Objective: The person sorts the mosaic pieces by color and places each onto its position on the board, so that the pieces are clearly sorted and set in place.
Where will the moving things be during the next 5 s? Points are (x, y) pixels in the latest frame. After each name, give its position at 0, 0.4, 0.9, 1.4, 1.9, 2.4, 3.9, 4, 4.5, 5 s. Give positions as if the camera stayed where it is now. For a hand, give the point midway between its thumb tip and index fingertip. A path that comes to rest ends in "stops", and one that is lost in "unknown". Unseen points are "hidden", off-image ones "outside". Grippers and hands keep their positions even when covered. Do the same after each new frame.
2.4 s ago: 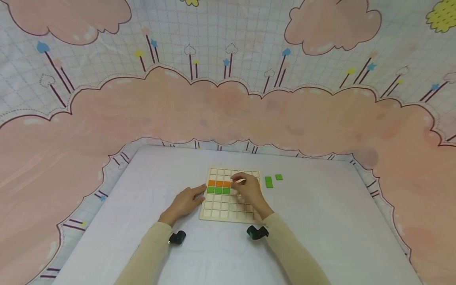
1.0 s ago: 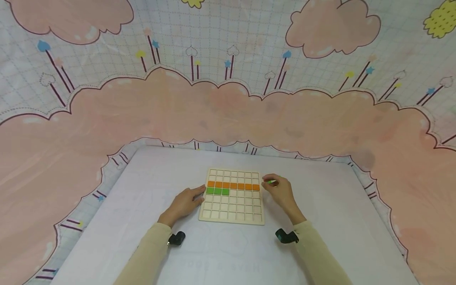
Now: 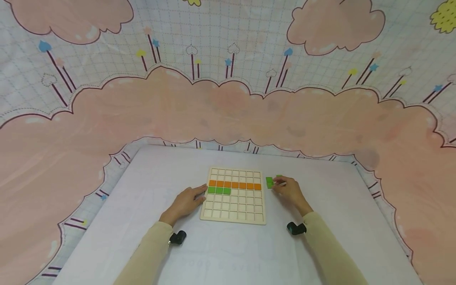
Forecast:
green square mosaic tile: (270, 185) (270, 185) (270, 184) (269, 186) (270, 185) (268, 184) (241, 186) (240, 186) (237, 190) (235, 191)
right hand: (268, 184) (268, 185) (267, 187) (267, 188) (268, 186) (265, 185) (238, 187) (237, 188) (234, 190) (232, 191)

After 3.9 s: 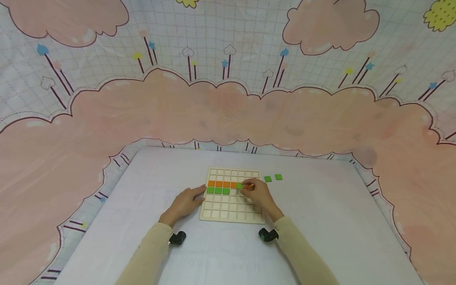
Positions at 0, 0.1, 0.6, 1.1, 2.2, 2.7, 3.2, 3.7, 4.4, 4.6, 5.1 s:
right hand: (236, 187) (236, 188) (233, 191) (231, 192) (235, 190) (246, 189) (257, 185) (269, 180) (276, 177) stops

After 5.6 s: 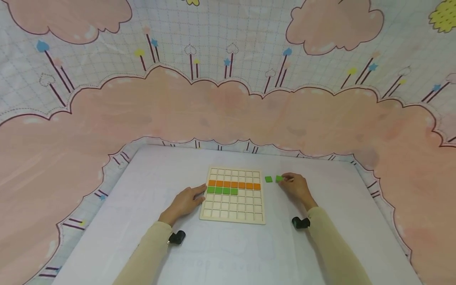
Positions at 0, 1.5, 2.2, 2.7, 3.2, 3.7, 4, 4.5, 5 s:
green square mosaic tile: (279, 179) (265, 185) (253, 187) (247, 189) (244, 190) stops
right hand: (276, 179) (262, 187) (250, 189) (243, 190) (240, 191) stops

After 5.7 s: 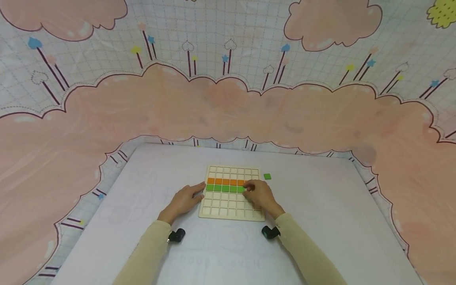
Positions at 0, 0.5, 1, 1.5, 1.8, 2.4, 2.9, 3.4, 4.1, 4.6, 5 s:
green square mosaic tile: (267, 176) (267, 176) (267, 176) (267, 176) (267, 176) (267, 177) (269, 176) (270, 179) (266, 183) (262, 187) (257, 189)
right hand: (239, 190) (247, 181) (260, 173) (264, 173) (265, 174) (265, 175) (267, 176) (268, 178) (264, 181) (260, 185) (255, 187)

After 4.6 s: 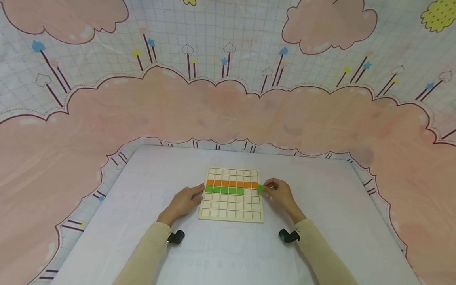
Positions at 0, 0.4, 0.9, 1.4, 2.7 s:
green square mosaic tile: (261, 188) (256, 190) (250, 191) stops
right hand: (259, 187) (254, 188) (248, 189) stops

